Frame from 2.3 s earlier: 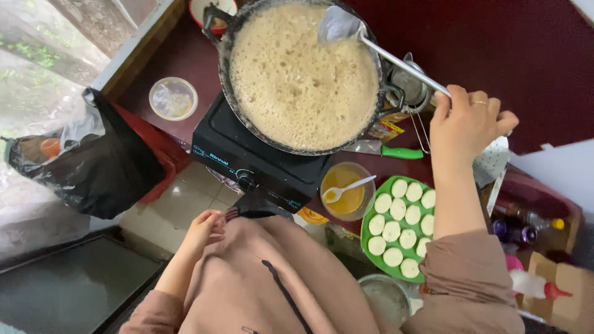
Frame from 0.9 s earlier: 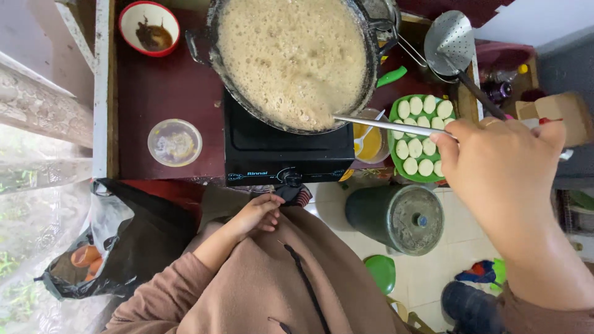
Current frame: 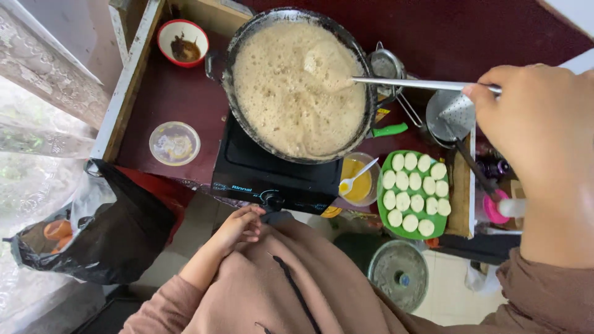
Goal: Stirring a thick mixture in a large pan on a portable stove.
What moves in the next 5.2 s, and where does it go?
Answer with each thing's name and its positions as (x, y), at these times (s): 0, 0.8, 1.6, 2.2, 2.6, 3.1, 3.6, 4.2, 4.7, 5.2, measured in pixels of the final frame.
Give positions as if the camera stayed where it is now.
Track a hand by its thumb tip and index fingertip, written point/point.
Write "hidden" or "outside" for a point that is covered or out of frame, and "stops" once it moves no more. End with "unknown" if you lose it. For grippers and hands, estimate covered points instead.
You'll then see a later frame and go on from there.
long-handled metal spatula: (394, 83) (433, 69) (405, 99) (402, 96) (414, 89) (391, 84) (347, 147) (369, 78) (396, 131) (380, 164)
left hand: (255, 214)/(264, 213) (272, 223)/(278, 219) (275, 226)/(279, 222) (268, 227)/(273, 221) (262, 223)/(267, 215) (257, 228)/(264, 224) (251, 232)/(258, 229) (250, 234)/(256, 231) (252, 235)/(260, 233) (252, 238)/(260, 233)
right hand: (475, 88)/(484, 91) (480, 82)/(484, 87) (419, 144)/(419, 142) (414, 146)/(414, 141) (419, 144)/(415, 142) (429, 122)/(429, 118) (402, 185)/(403, 181) (404, 112)/(404, 110) (447, 163)/(440, 156) (428, 182)/(432, 183)

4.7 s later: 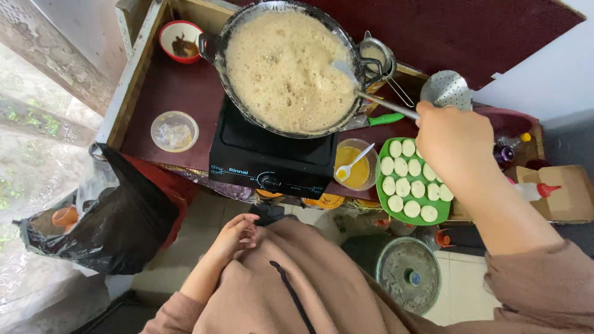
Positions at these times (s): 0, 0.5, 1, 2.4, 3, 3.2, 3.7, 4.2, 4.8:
long-handled metal spatula: (382, 102) (365, 129) (335, 106) (435, 29) (413, 72) (403, 78) (397, 85) (360, 52) (353, 121)
left hand: (251, 220)/(259, 219) (251, 222)/(258, 219) (247, 220)/(255, 216) (265, 204)/(266, 206) (269, 206)/(269, 210) (266, 212)/(270, 208) (266, 221)/(269, 217) (271, 220)/(275, 217) (265, 216)/(269, 214)
right hand: (434, 128)/(427, 123) (412, 140)/(418, 144) (392, 100)/(395, 107) (500, 25)/(495, 34) (439, 110)/(439, 107) (424, 122)/(424, 118) (412, 130)/(413, 127) (397, 83)/(402, 80) (412, 140)/(411, 135)

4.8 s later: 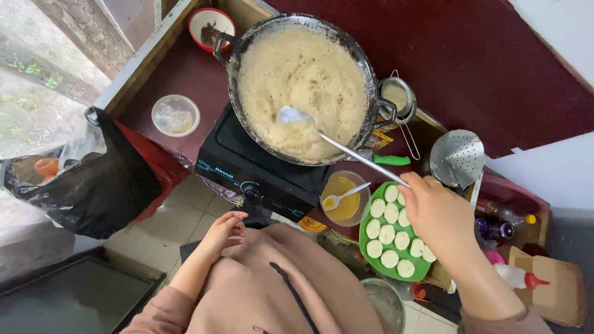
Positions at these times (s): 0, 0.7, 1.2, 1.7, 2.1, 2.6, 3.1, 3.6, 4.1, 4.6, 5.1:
long-handled metal spatula: (351, 152) (381, 91) (388, 155) (363, 162) (384, 113) (425, 97) (439, 116) (413, 135) (415, 126) (400, 96) (345, 140)
left hand: (241, 218)/(247, 217) (236, 219)/(242, 216) (247, 213)/(256, 212) (245, 210)/(254, 210) (239, 210)/(248, 209) (246, 209)/(253, 209) (244, 212)/(249, 211) (243, 215)/(246, 212) (246, 218)/(252, 214) (257, 206)/(260, 201) (251, 218)/(255, 213)
right hand: (402, 190)/(405, 184) (417, 130)/(426, 129) (440, 193)/(448, 195) (425, 184)/(431, 188) (462, 133)/(465, 144) (497, 120)/(495, 134) (459, 159)/(464, 157) (409, 183)/(412, 175) (410, 177)/(410, 170) (430, 145)/(428, 134) (394, 167)/(387, 162)

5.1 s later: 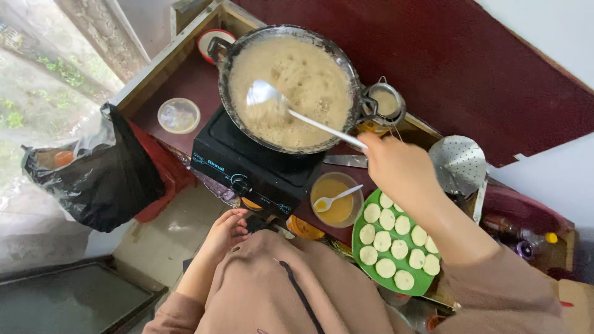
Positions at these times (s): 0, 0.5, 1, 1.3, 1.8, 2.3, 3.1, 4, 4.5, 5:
long-handled metal spatula: (320, 125) (337, 85) (348, 130) (343, 141) (376, 80) (361, 93) (366, 94) (393, 91) (374, 87) (363, 76)
left hand: (242, 214)/(247, 212) (239, 210)/(245, 207) (234, 201)/(239, 201) (237, 202)/(237, 203) (232, 204)/(242, 202) stops
right hand: (367, 148)/(364, 148) (377, 119)/(375, 119) (393, 164)/(393, 163) (391, 174)/(390, 167) (424, 111)/(419, 101) (397, 66)/(386, 91) (411, 73)/(407, 88) (453, 80)/(446, 78) (448, 104)/(411, 91) (412, 94)/(399, 81)

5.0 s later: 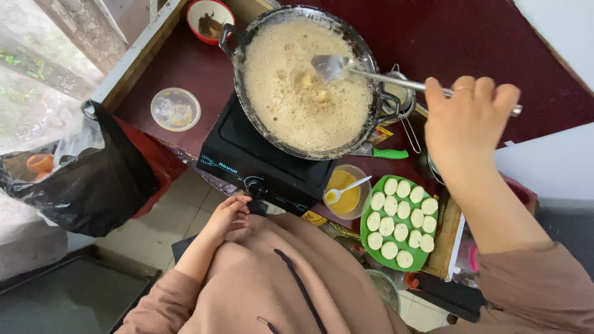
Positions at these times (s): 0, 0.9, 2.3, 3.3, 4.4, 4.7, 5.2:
long-handled metal spatula: (397, 82) (423, 67) (414, 93) (405, 118) (424, 136) (409, 138) (429, 109)
left hand: (243, 202)/(251, 199) (239, 203)/(247, 199) (239, 204)/(247, 200) (238, 207)/(245, 203) (238, 206)/(243, 204) (178, 222)/(180, 223) (195, 221)/(198, 223)
right hand: (450, 107)/(436, 91) (469, 89)/(459, 70) (471, 89)/(458, 102) (461, 139)/(443, 125) (509, 174)/(481, 161) (481, 161)/(454, 155) (488, 135)/(477, 113)

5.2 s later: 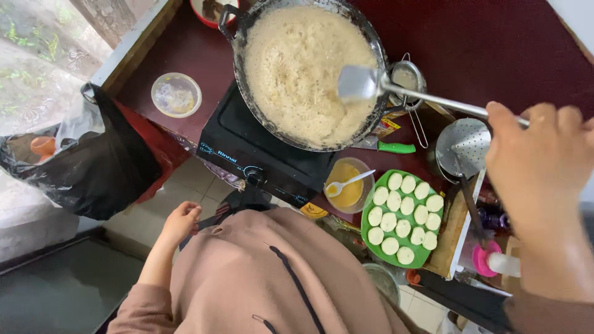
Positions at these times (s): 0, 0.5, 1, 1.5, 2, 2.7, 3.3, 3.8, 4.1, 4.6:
long-handled metal spatula: (441, 101) (376, 98) (367, 104) (386, 124) (408, 106) (401, 104) (427, 107) (432, 64) (404, 81) (404, 73)
left hand: (199, 208)/(201, 210) (203, 213)/(205, 214) (192, 210)/(197, 211) (198, 205)/(202, 206) (199, 207)/(203, 208) (200, 212)/(204, 212) (198, 211)/(202, 212) (198, 217)/(202, 218) stops
right hand: (504, 130)/(493, 107) (425, 55)/(422, 61) (406, 109)/(402, 109) (430, 131)/(426, 130) (469, 134)/(448, 118) (469, 133)/(443, 117) (495, 149)/(476, 131) (470, 71)/(475, 74) (444, 83)/(428, 91) (451, 68)/(446, 80)

